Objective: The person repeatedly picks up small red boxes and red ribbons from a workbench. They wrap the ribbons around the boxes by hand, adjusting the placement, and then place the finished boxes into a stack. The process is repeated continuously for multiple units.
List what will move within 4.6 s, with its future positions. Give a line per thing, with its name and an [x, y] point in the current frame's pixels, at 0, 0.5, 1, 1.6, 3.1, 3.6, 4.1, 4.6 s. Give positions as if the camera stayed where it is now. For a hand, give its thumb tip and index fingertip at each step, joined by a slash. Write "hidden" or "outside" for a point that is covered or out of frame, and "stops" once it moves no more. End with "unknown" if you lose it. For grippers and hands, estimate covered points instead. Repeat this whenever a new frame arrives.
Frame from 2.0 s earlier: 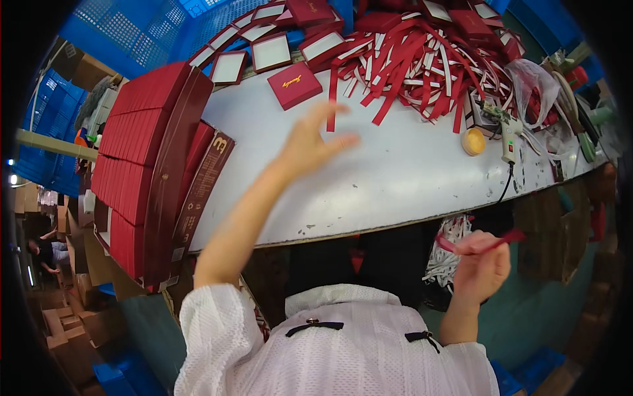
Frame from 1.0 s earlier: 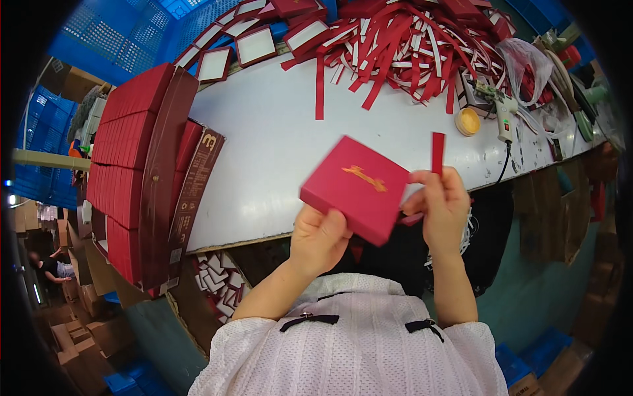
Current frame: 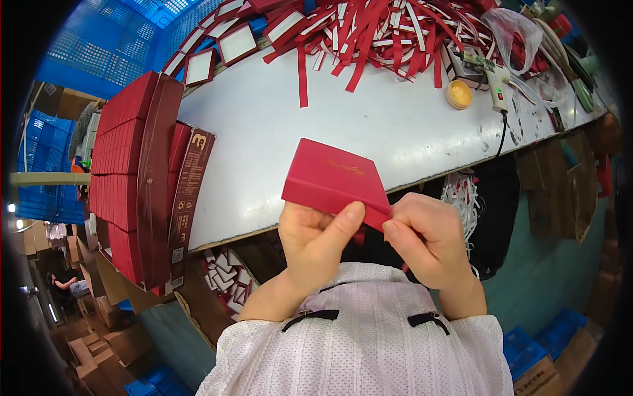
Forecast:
red jewelry box lid: [336, 182] [317, 181] [333, 191] [344, 179] [347, 171] [360, 191] [351, 201] [317, 199]
red ribbon strip: [368, 211] [350, 212] [343, 211] [352, 202] [362, 199] [388, 196] [373, 206] [328, 202]
left hand: [355, 207]/[347, 178] [310, 194]/[319, 168] [269, 190]/[289, 174] [282, 172]/[313, 161] [285, 175]/[316, 165] [328, 169]/[366, 158] [323, 176]/[355, 166] [330, 196]/[316, 185]
right hand: [391, 223]/[400, 232] [396, 214]/[394, 198] [397, 202]/[390, 187] [405, 187]/[404, 173] [417, 185]/[417, 164] [398, 198]/[410, 178] [407, 181]/[404, 177] [348, 153]/[346, 155]

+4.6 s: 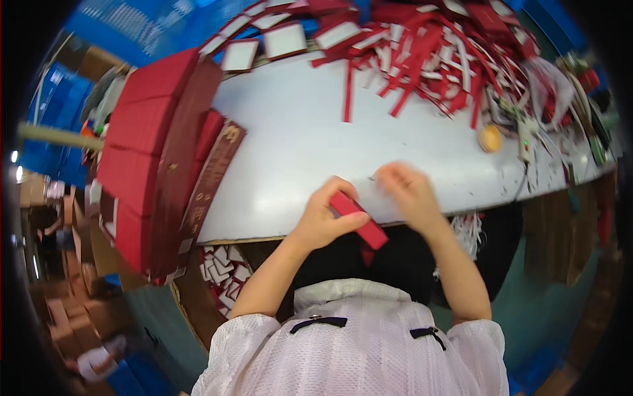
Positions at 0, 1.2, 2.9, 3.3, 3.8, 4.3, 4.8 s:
red jewelry box lid: [337, 36] [337, 36] [337, 36] [347, 34] [395, 133] [402, 192] [407, 199]
red ribbon strip: [407, 93] [366, 203] [429, 248] [513, 310] [457, 242] [445, 223] [422, 233]
left hand: [365, 216]/[352, 203] [159, 206]/[158, 196] [403, 250]/[419, 248] [341, 49]/[339, 41] [336, 138]/[369, 137] [406, 254]/[406, 209] [376, 199]/[395, 186]
right hand: [388, 178]/[383, 179] [376, 222]/[368, 209] [432, 252]/[446, 233] [562, 320]/[540, 316] [457, 211]/[443, 218] [434, 198]/[438, 196] [427, 240]/[435, 254]

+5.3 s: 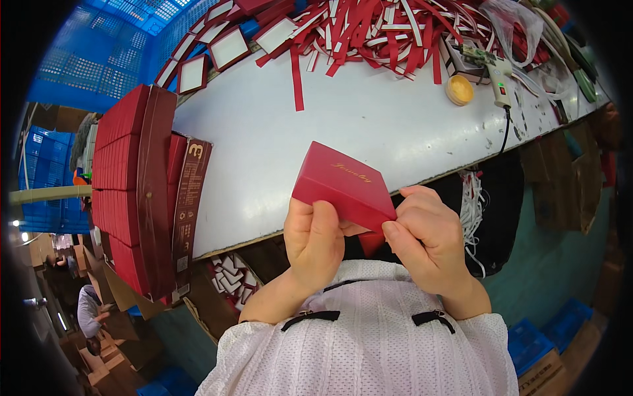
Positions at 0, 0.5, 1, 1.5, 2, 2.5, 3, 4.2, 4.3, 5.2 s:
red jewelry box lid: [345, 185] [340, 173] [337, 180] [353, 175] [369, 174] [355, 164] [380, 171] [369, 177] [358, 187] [110, 261]
red ribbon strip: [372, 216] [362, 206] [360, 205] [353, 195] [365, 196] [367, 194] [373, 196] [389, 187] [359, 193] [108, 262]
red ribbon strip: [297, 79] [297, 79] [297, 79] [297, 79] [297, 79] [297, 79] [297, 79] [297, 79] [297, 79] [283, 129]
left hand: [330, 205]/[335, 175] [339, 195]/[327, 167] [280, 188]/[294, 167] [306, 191]/[329, 172] [295, 169]/[327, 157] [318, 167]/[341, 146] [306, 164]/[342, 156] [313, 174]/[331, 150] [375, 188]/[329, 140] [101, 284]/[104, 276]
right hand: [389, 226]/[405, 240] [391, 217]/[391, 216] [418, 188]/[406, 171] [396, 204]/[390, 181] [418, 184]/[410, 166] [409, 200]/[404, 180] [420, 180]/[420, 162] [387, 192]/[382, 199] [368, 192]/[371, 204] [334, 207]/[313, 172]

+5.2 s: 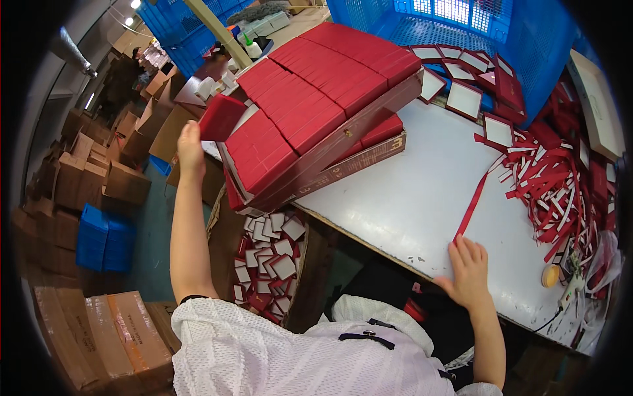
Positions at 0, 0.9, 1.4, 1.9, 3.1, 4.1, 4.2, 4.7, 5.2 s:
red jewelry box lid: [497, 132] [497, 132] [497, 132] [497, 132] [491, 138] [480, 313] [499, 286] [500, 284] [499, 280]
red box lid with white interior: [464, 100] [464, 100] [464, 100] [464, 100] [456, 118] [444, 145] stops
red ribbon strip: [473, 205] [479, 300] [481, 283] [434, 269] [496, 346] [528, 310] [541, 317] [521, 318] [522, 315]
left hand: [192, 122]/[202, 119] [474, 306]/[469, 305] [482, 301]/[483, 302] [382, 210]/[393, 202] [480, 158]/[475, 149] [478, 282]/[485, 299] [482, 289]/[496, 278] [480, 306]/[501, 297] [491, 296]/[502, 284]
right hand: [441, 277]/[456, 245] [480, 303]/[499, 287] [490, 311]/[498, 306] [497, 359]/[498, 352] outside [510, 301]/[508, 306] [525, 316]/[517, 313] [486, 330]/[483, 344] [489, 327]/[486, 339]

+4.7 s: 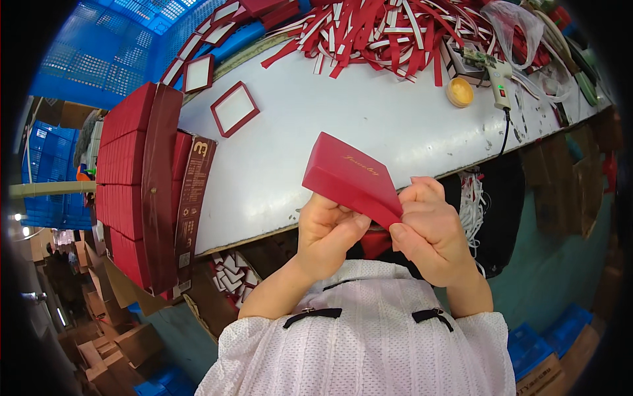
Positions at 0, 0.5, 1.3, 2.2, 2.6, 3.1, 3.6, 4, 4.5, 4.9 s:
red jewelry box lid: [353, 179] [347, 176] [343, 163] [362, 184] [361, 185] [348, 152] [367, 167] [359, 153] [363, 163] [373, 180]
red ribbon strip: [381, 212] [374, 209] [372, 201] [365, 200] [365, 204] [374, 193] [370, 187] [368, 182] [385, 185] [398, 185]
left hand: [358, 218]/[370, 190] [352, 200]/[356, 176] [330, 177]/[343, 158] [300, 176]/[318, 165] [295, 180]/[316, 166] [323, 166]/[334, 145] [299, 162]/[325, 153] [310, 150]/[340, 138] [300, 160]/[331, 154] [340, 162]/[374, 154]
right hand: [394, 234]/[410, 247] [395, 226]/[411, 237] [411, 201]/[411, 200] [414, 200]/[413, 188] [415, 195]/[416, 181] [405, 198]/[407, 178] [422, 177]/[417, 159] [422, 187]/[417, 171] [429, 177]/[429, 151] [410, 193]/[422, 171]

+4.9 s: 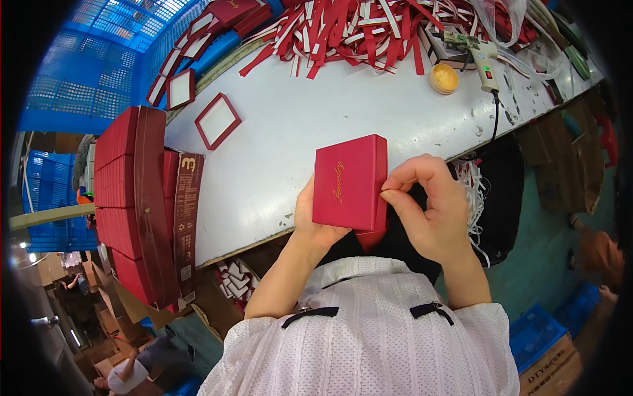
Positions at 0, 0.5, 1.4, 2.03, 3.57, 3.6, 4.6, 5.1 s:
red jewelry box lid: [350, 183] [331, 183] [117, 275] hidden hidden hidden hidden hidden
red ribbon strip: [380, 185] [361, 182] [119, 277] hidden hidden hidden hidden hidden
red ribbon strip: hidden hidden [362, 58] [324, 81] [353, 198] [353, 199] [358, 208] [345, 190]
left hand: [321, 165]/[354, 154] [296, 169]/[327, 156] [112, 313]/[114, 299] [125, 268]/[119, 263] [349, 196]/[357, 202] [347, 198]/[354, 205] [353, 209]/[356, 204] [261, 200]/[267, 191]
right hand: [391, 193]/[400, 170] [363, 194]/[357, 195] [363, 73]/[365, 63] [333, 102]/[335, 98] [369, 208]/[370, 194] [368, 209]/[369, 196] [378, 206]/[378, 205] [475, 183]/[471, 179]

